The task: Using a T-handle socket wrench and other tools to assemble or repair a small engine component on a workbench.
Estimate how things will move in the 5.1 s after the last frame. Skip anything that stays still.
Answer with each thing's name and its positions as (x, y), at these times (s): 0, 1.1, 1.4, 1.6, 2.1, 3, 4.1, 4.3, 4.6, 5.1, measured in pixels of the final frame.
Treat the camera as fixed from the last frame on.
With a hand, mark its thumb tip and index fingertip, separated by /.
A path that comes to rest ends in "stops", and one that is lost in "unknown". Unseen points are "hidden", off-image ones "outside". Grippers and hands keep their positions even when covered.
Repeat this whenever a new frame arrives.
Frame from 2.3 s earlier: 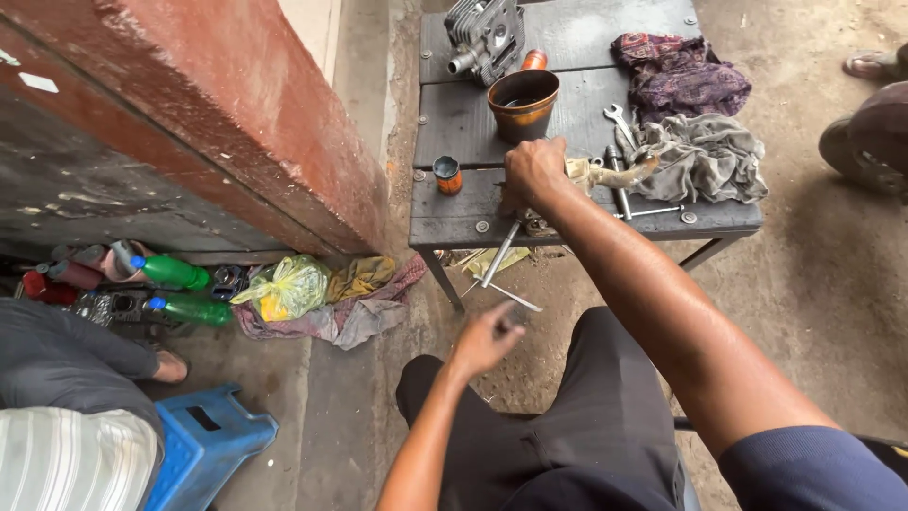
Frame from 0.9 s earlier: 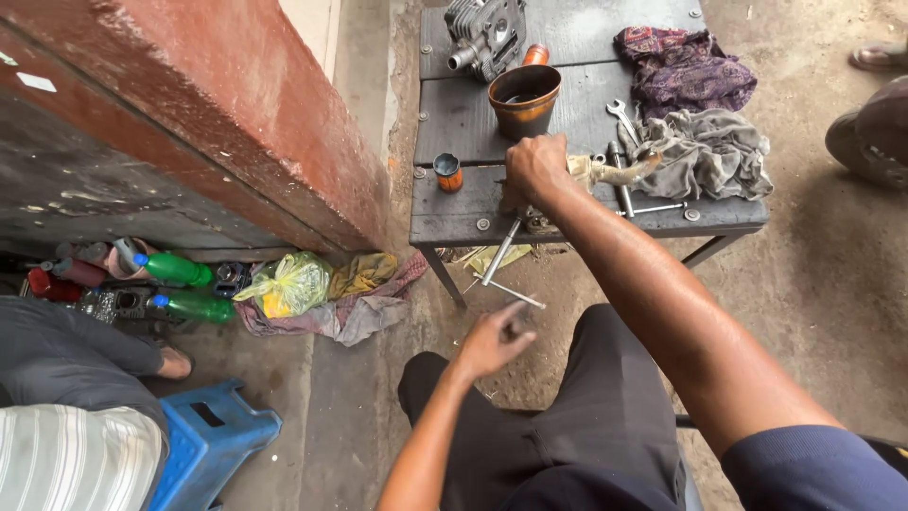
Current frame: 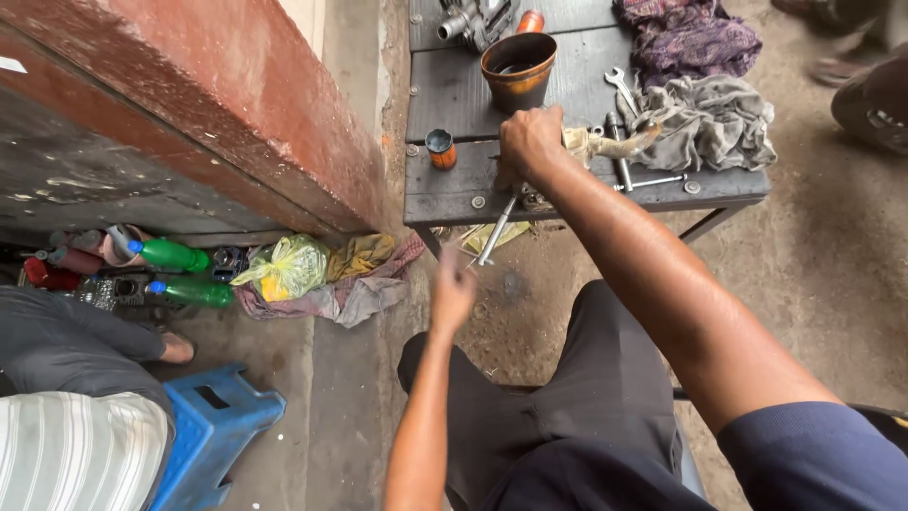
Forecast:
silver T-handle socket wrench: (492, 240) (494, 240) (494, 235) (494, 233) (497, 237) (496, 240) (499, 232) (502, 229) (508, 225) (502, 231)
left hand: (478, 263)/(467, 237) (505, 296)/(498, 265) (493, 279)/(489, 254) (484, 267)/(480, 242) (498, 287)/(494, 260) (487, 262)/(486, 247) (499, 246)/(497, 252) (502, 247)/(495, 253) (503, 243)/(505, 251) (540, 294)/(527, 260)
right hand: (506, 190)/(522, 155) (503, 189)/(519, 156) (501, 188)/(521, 150) (504, 189)/(519, 153) (503, 189)/(520, 137) (505, 188)/(515, 140) (508, 181)/(522, 119) (512, 174)/(541, 142) (505, 178)/(544, 144) (509, 179)/(550, 151)

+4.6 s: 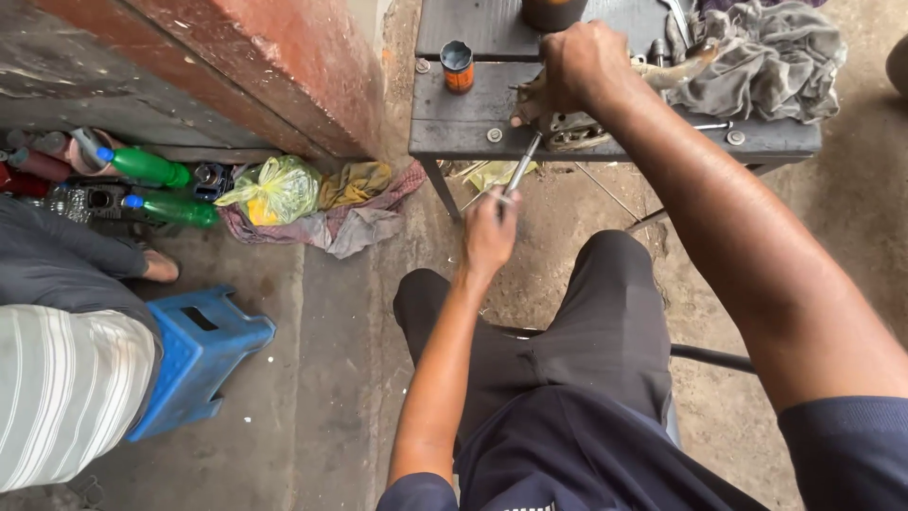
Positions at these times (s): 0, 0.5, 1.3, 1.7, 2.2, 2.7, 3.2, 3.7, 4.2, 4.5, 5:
silver T-handle socket wrench: (516, 176) (508, 183) (499, 182) (508, 187) (509, 183) (510, 186) (514, 180) (513, 185) stops
left hand: (509, 196)/(510, 205) (545, 255)/(534, 217) (484, 219)/(478, 200) (506, 238)/(506, 213) (512, 237)/(511, 235) (510, 236)/(505, 214) (509, 235)/(505, 197) (502, 233)/(505, 204) (526, 242)/(527, 206) (535, 260)/(539, 226) (487, 222)/(482, 197)
right hand: (518, 121)/(566, 84) (522, 122)/(573, 93) (516, 124)/(555, 81) (523, 122)/(547, 54) (524, 123)/(547, 70) (521, 122)/(548, 42) (526, 128)/(561, 90) (526, 127)/(566, 94) (528, 132)/(563, 97) (528, 130)/(558, 85) (526, 132)/(557, 71)

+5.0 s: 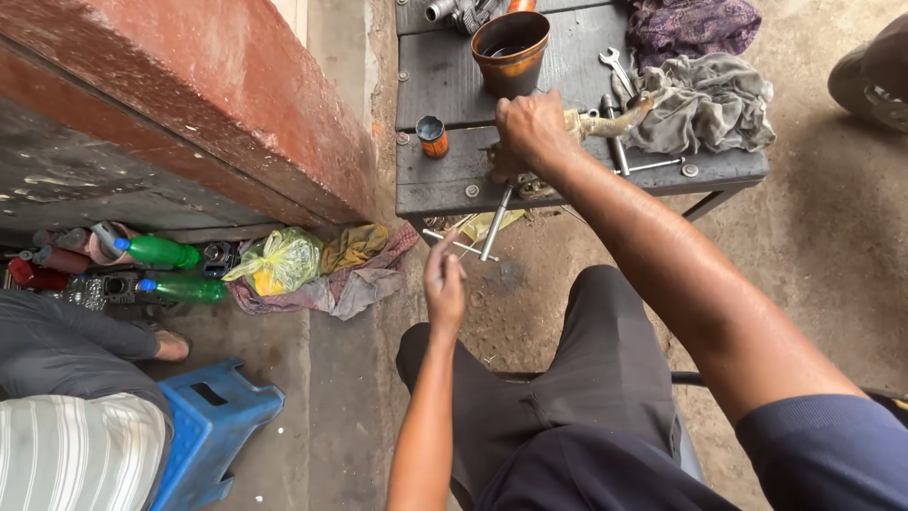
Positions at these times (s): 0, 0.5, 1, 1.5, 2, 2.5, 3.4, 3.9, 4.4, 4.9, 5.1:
left hand: (473, 264)/(465, 242) (513, 297)/(510, 270) (483, 268)/(481, 244) (502, 283)/(497, 257) (491, 271)/(493, 261) (502, 287)/(494, 258) (479, 265)/(473, 238) (501, 278)/(501, 264) (490, 267)/(487, 240) (485, 263)/(478, 238) (482, 266)/(485, 255)
right hand: (498, 182)/(519, 128) (497, 179)/(520, 141) (500, 180)/(523, 146) (501, 183)/(527, 148) (498, 181)/(512, 118) (500, 179)/(522, 147) (499, 178)/(523, 141) (493, 178)/(505, 103) (497, 174)/(519, 130) (497, 175)/(527, 146) (499, 174)/(524, 144)

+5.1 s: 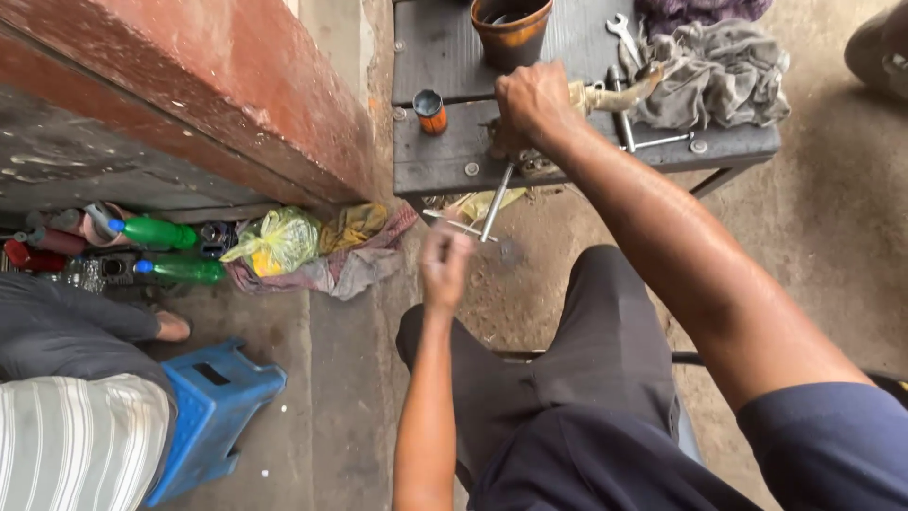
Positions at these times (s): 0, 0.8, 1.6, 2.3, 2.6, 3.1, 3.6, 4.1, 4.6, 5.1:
left hand: (486, 255)/(489, 245) (490, 262)/(487, 245) (526, 290)/(525, 262) (524, 289)/(519, 268) (505, 273)/(502, 245) (512, 257)/(509, 250) (513, 215)/(497, 206) (500, 225)/(497, 218) (492, 224)/(502, 231) (526, 259)/(501, 216)
right hand: (504, 161)/(529, 130) (496, 166)/(519, 113) (503, 169)/(524, 134) (506, 171)/(518, 135) (506, 170)/(521, 137) (511, 170)/(520, 137) (504, 148)/(534, 114) (501, 143)/(532, 114) (496, 148)/(530, 114) (498, 152)/(534, 121)

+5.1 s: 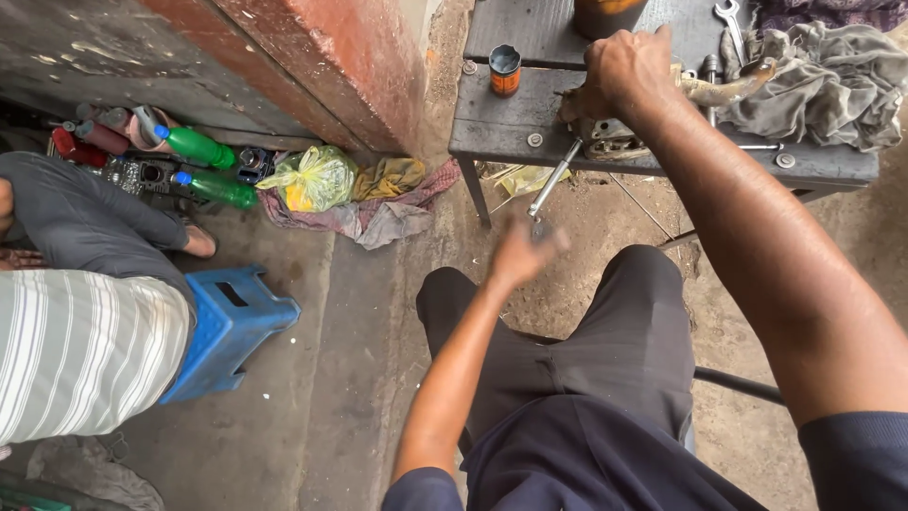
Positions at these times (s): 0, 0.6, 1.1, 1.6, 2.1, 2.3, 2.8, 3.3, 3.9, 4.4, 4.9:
left hand: (568, 244)/(549, 193) (515, 219)/(509, 188) (560, 273)/(567, 251) (524, 226)/(513, 202) (560, 255)/(557, 219) (536, 238)/(530, 205) (570, 265)/(558, 230) (525, 228)/(523, 210) (542, 248)/(545, 237) (539, 236)/(533, 212) (563, 274)/(568, 245)
right hand: (560, 122)/(607, 93) (564, 134)/(613, 103) (558, 149)/(598, 81) (570, 135)/(605, 108) stops

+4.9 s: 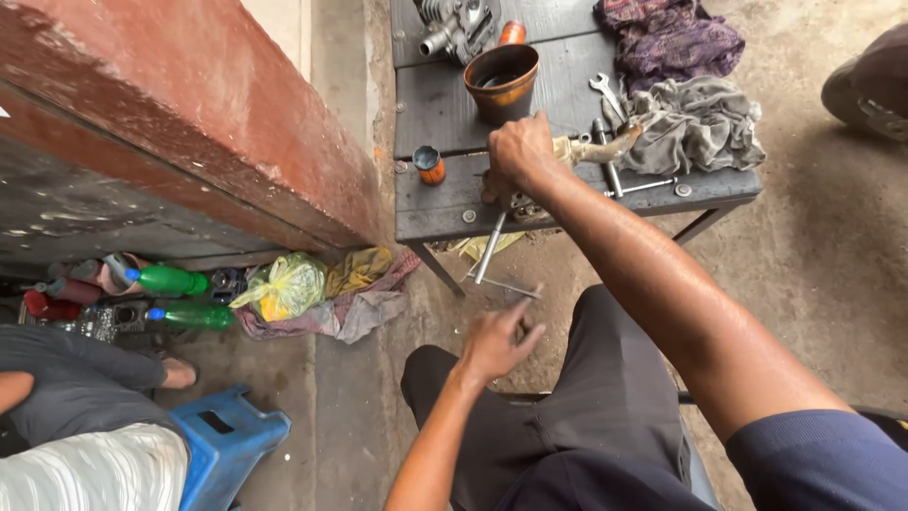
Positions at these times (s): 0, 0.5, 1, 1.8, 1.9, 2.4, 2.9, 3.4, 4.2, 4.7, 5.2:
left hand: (521, 319)/(520, 291) (464, 281)/(458, 256) (514, 319)/(518, 290) (491, 293)/(488, 268) (465, 278)/(459, 253) (503, 314)/(496, 278) (489, 294)/(485, 271) (511, 315)/(504, 294) (510, 315)/(510, 283) (461, 279)/(452, 261) (501, 301)/(497, 283)
right hand: (495, 199)/(513, 173) (496, 200)/(517, 175) (493, 197)/(512, 167) (495, 196)/(513, 171) (492, 197)/(513, 171) (493, 200)/(510, 171) (495, 201)/(511, 173) (494, 203)/(512, 167) (487, 198)/(504, 158) (490, 196)/(508, 172) (491, 195)/(499, 141)

